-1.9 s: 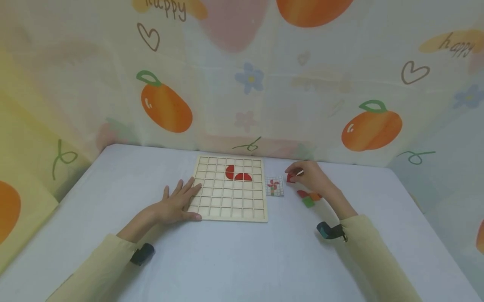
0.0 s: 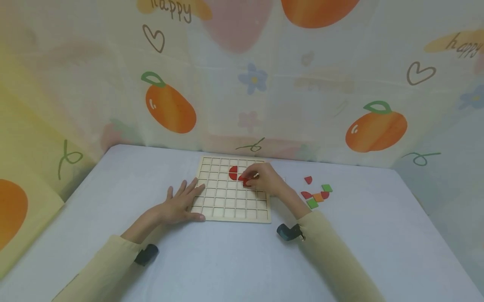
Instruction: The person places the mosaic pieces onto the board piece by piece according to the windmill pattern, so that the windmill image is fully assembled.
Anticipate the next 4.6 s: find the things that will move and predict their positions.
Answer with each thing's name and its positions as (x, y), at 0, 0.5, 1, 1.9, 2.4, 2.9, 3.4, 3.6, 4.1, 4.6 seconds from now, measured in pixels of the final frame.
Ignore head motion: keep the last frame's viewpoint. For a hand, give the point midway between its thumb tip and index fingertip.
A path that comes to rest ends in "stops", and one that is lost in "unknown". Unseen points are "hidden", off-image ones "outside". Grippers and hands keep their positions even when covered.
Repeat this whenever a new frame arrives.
red quarter-circle mosaic piece: (308, 180) (308, 180) (308, 180) (308, 180) (308, 179) (308, 179) (308, 179) (308, 179) (306, 180) (294, 178)
right hand: (239, 180) (234, 182) (234, 182) (244, 177) (268, 172) (292, 174) (301, 178) (301, 178) (301, 177) (290, 177)

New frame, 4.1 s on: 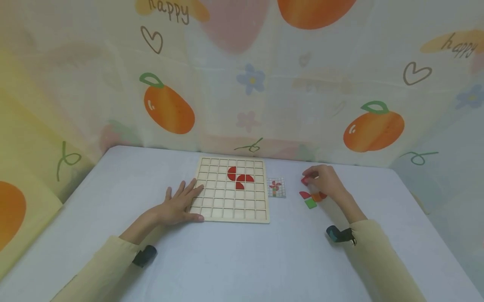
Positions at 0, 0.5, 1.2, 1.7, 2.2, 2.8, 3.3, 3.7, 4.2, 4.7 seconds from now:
red quarter-circle mosaic piece: (305, 180) (292, 178) (270, 177) (251, 184) (238, 193) stops
right hand: (299, 177) (289, 177) (266, 176) (249, 182) (236, 190) (235, 192) (236, 191) (235, 191) (248, 184) (280, 183)

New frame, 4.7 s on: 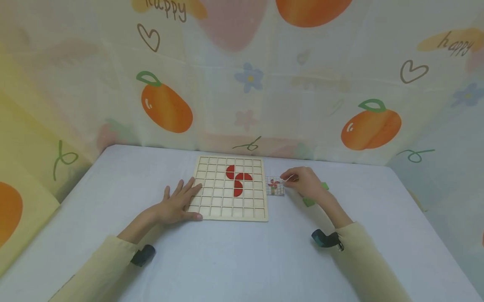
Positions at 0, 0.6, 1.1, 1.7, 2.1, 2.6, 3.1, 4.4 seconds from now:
red quarter-circle mosaic piece: (321, 193) (321, 193) (321, 193) (321, 193) (322, 194) (319, 186) (303, 181) (262, 177)
right hand: (278, 182) (308, 186) (315, 192) (316, 194) (318, 193) (316, 185) (302, 179) (259, 174)

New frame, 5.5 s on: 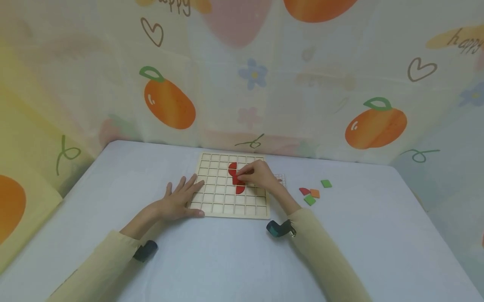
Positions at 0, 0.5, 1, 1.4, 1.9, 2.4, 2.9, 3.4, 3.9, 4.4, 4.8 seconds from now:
red quarter-circle mosaic piece: (305, 191) (305, 191) (305, 191) (305, 191) (305, 191) (304, 191) (304, 190) (303, 190) (302, 189) (299, 179) (292, 176)
right hand: (233, 176) (227, 177) (227, 177) (224, 179) (228, 176) (256, 172) (284, 180) (297, 190) (295, 188) (292, 180) (284, 175)

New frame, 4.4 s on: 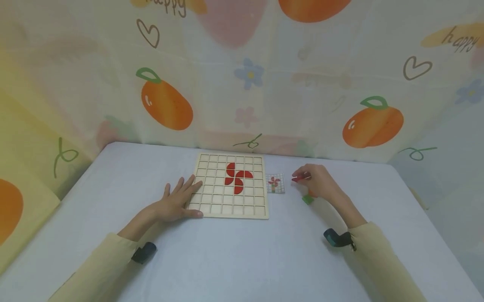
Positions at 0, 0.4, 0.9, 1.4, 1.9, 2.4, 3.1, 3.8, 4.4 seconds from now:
red quarter-circle mosaic piece: (296, 179) (290, 175) (279, 173) (260, 173) (240, 174) (224, 177) (220, 181) stops
right hand: (289, 180) (282, 175) (270, 171) (251, 172) (233, 173) (217, 175) (214, 178) (214, 177) (235, 172)

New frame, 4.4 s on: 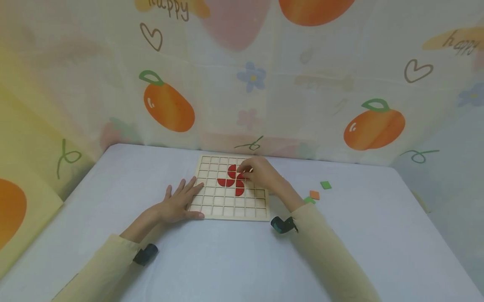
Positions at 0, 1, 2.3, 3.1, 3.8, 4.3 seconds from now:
green square mosaic piece: (326, 185) hidden (327, 187) (309, 180) (284, 178) (258, 181)
right hand: (236, 174) (292, 179) (323, 186) (306, 179) (279, 177) (253, 179)

